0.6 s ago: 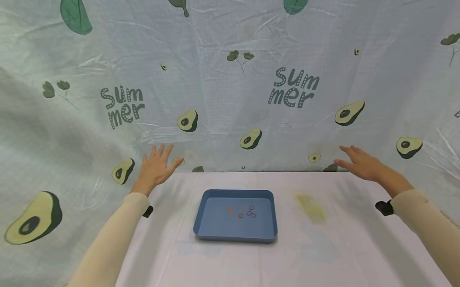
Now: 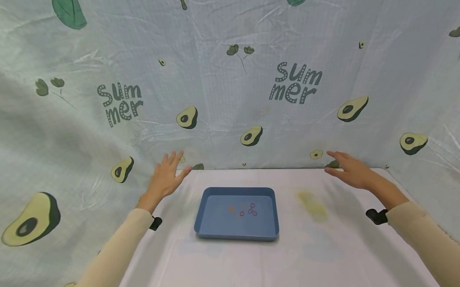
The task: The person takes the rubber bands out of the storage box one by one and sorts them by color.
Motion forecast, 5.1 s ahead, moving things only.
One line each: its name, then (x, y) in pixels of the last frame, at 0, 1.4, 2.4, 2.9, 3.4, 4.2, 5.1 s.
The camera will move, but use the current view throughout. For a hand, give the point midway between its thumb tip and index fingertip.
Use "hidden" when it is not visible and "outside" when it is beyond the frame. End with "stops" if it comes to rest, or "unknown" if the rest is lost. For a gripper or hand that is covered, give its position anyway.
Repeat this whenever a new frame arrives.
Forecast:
left hand: (183, 160) (201, 188) (203, 195) stops
right hand: (322, 162) (293, 185) (269, 189) (256, 190) (254, 200) (252, 211) (252, 212)

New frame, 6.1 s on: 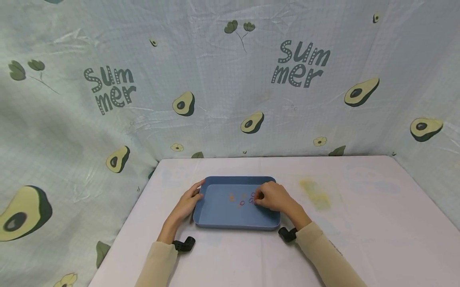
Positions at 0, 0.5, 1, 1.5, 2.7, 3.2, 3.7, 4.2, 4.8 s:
red rubber band: (254, 202) (257, 195) (261, 188) (267, 186) (298, 183) (303, 186) (303, 188) stops
right hand: (252, 202) (255, 195) (259, 189) (265, 187) (297, 185) (301, 187) (301, 190) stops

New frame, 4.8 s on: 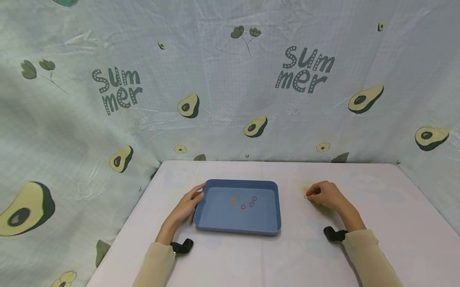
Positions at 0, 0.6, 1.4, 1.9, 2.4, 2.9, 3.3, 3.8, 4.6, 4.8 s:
right hand: (304, 198) (304, 198) (303, 195) (298, 188) (291, 188) (271, 182) (253, 184) (249, 191) (252, 198) (252, 199)

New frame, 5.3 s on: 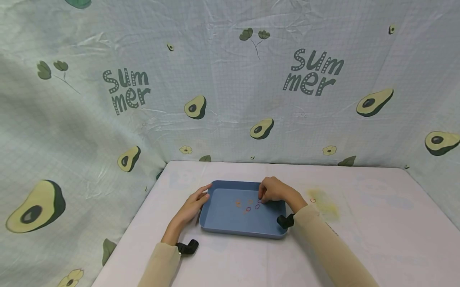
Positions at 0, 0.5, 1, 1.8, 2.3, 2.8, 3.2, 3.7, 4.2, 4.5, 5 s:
red rubber band: (260, 201) (260, 201) (261, 201) (262, 193) (273, 186) (295, 186) (312, 189) (323, 196) (331, 196) (329, 198) (326, 202)
right hand: (258, 201) (258, 201) (259, 202) (260, 192) (269, 186) (292, 185) (308, 188) (318, 195) (326, 196) (326, 197) (322, 200)

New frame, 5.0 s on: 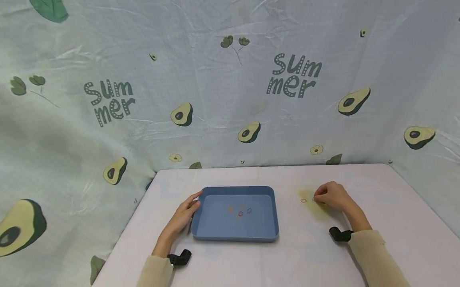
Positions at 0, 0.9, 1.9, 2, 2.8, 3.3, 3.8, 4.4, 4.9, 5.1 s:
right hand: (311, 199) (311, 199) (310, 199) (311, 198) (312, 195) (309, 190) (300, 189) (297, 188) (293, 188) (289, 188)

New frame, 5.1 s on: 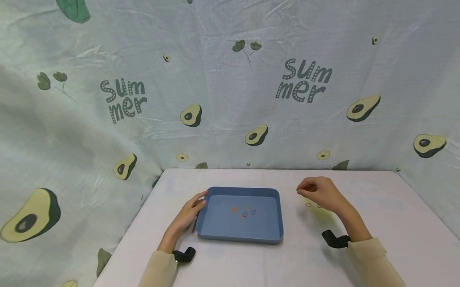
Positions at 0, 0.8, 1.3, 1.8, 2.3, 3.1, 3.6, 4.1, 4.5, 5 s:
right hand: (295, 192) (267, 193) (252, 198) (248, 202) (251, 208) (253, 210) (253, 211) (254, 210) (251, 208) (252, 203)

